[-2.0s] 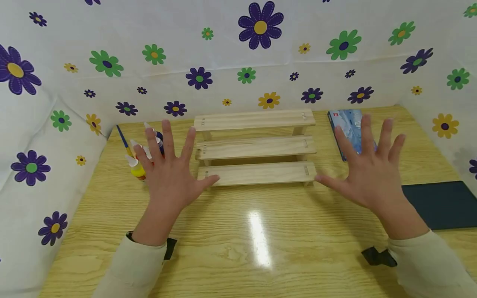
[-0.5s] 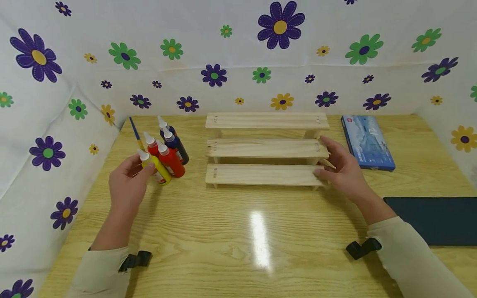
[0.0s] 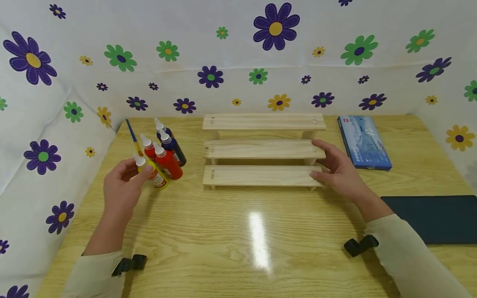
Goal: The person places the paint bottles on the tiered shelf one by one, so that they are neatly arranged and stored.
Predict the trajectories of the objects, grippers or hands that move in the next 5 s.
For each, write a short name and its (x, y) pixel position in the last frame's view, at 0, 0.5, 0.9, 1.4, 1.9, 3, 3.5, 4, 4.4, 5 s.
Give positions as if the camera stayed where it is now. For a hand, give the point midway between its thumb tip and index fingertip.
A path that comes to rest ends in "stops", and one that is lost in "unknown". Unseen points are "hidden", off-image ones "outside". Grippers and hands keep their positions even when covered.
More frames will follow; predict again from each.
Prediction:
yellow paint bottle: (153, 174) (151, 177) (151, 170) (165, 152) (189, 135) (220, 107) stops
left hand: (152, 163) (146, 164) (141, 155) (160, 136) (184, 116) (220, 86) (226, 86) (217, 88) (199, 100) (150, 127)

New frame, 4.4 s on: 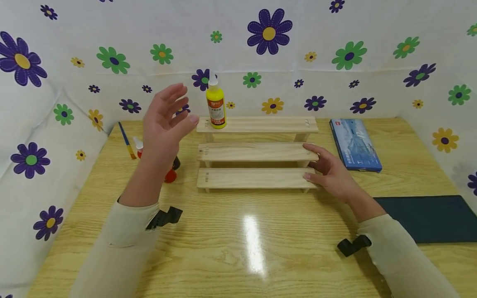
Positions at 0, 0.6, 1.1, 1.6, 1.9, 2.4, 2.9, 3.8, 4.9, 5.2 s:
red paint bottle: (140, 153) (140, 153) (140, 153) (147, 158) (147, 159) (143, 165) (140, 179) (183, 183) (246, 157) (257, 143)
left hand: (193, 102) (144, 128) (140, 143) (150, 147) (151, 149) (140, 153) (132, 165) (177, 171) (243, 143) (255, 127)

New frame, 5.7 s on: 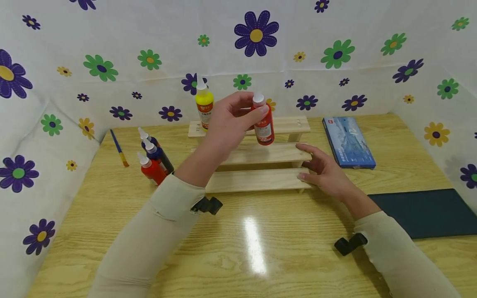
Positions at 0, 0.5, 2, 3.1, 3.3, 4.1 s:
red paint bottle: (262, 123) (275, 110) (291, 107) stops
left hand: (264, 104) (280, 92) (299, 88) (271, 119) (259, 126) (188, 150)

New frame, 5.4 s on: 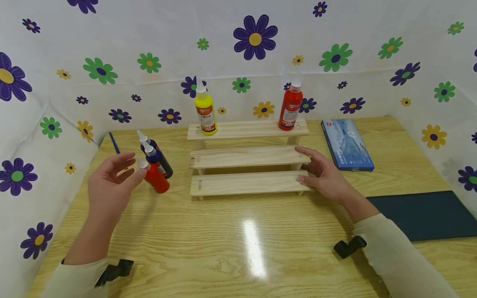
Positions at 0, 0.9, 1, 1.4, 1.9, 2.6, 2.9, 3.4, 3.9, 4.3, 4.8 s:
red paint bottle: (155, 177) (155, 178) (154, 179) (154, 180) (155, 181) (154, 171) (160, 159) (184, 145) (201, 145) (206, 145) (207, 145)
left hand: (144, 161) (150, 166) (150, 168) (155, 170) (153, 170) (148, 159) (153, 146) (180, 130) (202, 130) (208, 131) (209, 131)

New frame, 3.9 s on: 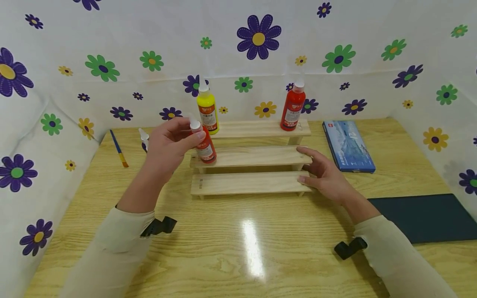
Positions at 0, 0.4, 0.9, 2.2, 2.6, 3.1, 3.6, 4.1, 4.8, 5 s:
dark blue paint bottle: (163, 161) (163, 161) (163, 161) (163, 161) (163, 161) (164, 164) (164, 166) (164, 167) (171, 172) (176, 176)
left hand: (204, 129) (210, 131) (211, 130) (147, 134) (155, 143) (157, 149) (159, 154) (159, 155) (160, 159) (164, 161)

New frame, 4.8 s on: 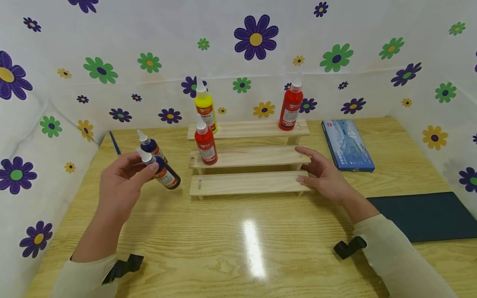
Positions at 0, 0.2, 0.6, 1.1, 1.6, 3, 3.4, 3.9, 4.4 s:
dark blue paint bottle: (163, 172) (167, 175) (184, 178) (214, 179) (242, 176) (293, 138) stops
left hand: (159, 159) (162, 162) (178, 165) (211, 166) (242, 164) (298, 123) (299, 125) (301, 125) (294, 130)

